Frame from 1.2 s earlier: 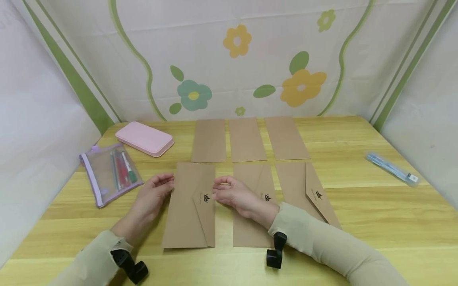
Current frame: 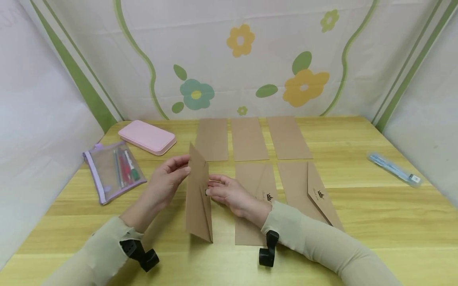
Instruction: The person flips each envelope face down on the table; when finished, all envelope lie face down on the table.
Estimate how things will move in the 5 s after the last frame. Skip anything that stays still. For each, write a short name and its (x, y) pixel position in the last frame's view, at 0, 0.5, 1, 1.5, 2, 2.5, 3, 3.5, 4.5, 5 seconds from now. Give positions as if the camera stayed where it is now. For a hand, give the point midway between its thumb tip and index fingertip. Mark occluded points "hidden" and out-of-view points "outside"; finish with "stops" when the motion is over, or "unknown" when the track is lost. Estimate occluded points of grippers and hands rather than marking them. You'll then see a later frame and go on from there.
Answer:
brown paper envelope: (198, 193) (206, 192) (211, 195) (216, 196) (214, 188) (211, 189) (205, 196) (205, 201) stops
left hand: (189, 164) (202, 161) (209, 161) (216, 168) (190, 171) (188, 173) (185, 178) (186, 186) (191, 189) (193, 180)
right hand: (206, 185) (206, 179) (207, 178) (222, 179) (232, 175) (230, 180) (225, 189) (225, 193) (223, 192) (226, 188)

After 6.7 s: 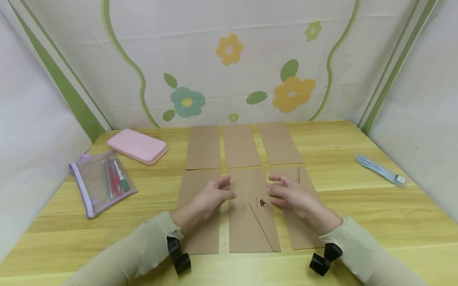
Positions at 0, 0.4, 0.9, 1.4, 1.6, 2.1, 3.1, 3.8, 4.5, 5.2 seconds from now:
brown paper envelope: (251, 210) (251, 209) (246, 207) (238, 202) (237, 199) (239, 198) (244, 199) (246, 198) (252, 186) (258, 169)
left hand: (233, 188) (229, 185) (224, 182) (221, 175) (222, 171) (232, 167) (240, 165) (241, 165) (242, 166) (233, 166)
right hand: (269, 185) (270, 183) (262, 185) (247, 189) (244, 190) (241, 190) (241, 189) (242, 190) (262, 181) (281, 168)

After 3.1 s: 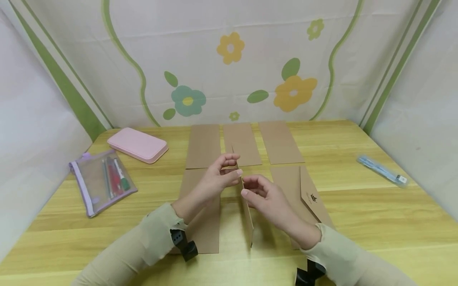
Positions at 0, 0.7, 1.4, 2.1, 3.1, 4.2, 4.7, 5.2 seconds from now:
brown paper envelope: (245, 199) (247, 198) (253, 186) (259, 168) (250, 191) (251, 204) stops
left hand: (240, 165) (241, 164) (242, 165) (233, 165) (228, 185) (229, 199) (227, 197) (235, 187)
right hand: (242, 188) (243, 190) (263, 180) (282, 168) (270, 180) (266, 195) (264, 195) (271, 185)

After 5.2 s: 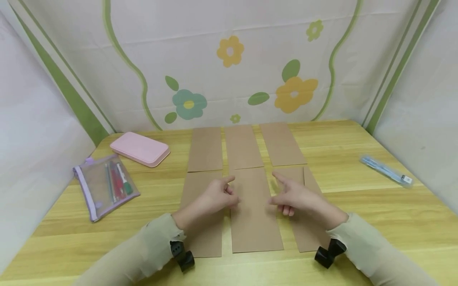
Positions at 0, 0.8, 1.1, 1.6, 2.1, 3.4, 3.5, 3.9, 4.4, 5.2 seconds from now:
brown paper envelope: (305, 206) (305, 206) (305, 206) (305, 206) (305, 206) (295, 202) (295, 202) (292, 200) (292, 202) (295, 199)
left hand: (236, 189) (268, 184) (277, 186) (288, 189) (284, 186) (275, 180) (275, 179) (276, 176) (282, 170) (293, 168)
right hand: (272, 187) (300, 178) (311, 181) (314, 186) (314, 186) (301, 185) (300, 185) (296, 186) (291, 186) (295, 180)

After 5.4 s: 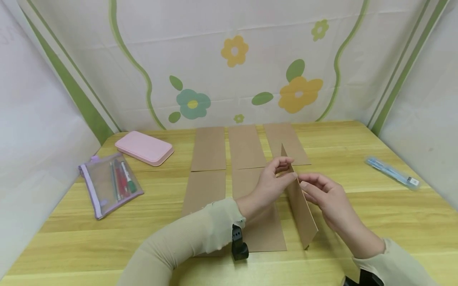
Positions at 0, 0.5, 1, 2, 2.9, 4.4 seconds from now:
brown paper envelope: (299, 199) (300, 200) (301, 198) (302, 186) (303, 191) (314, 206)
left hand: (297, 168) (297, 168) (297, 168) (280, 174) (273, 171) (285, 190)
right hand: (300, 182) (300, 185) (300, 186) (319, 183) (318, 172) (321, 187)

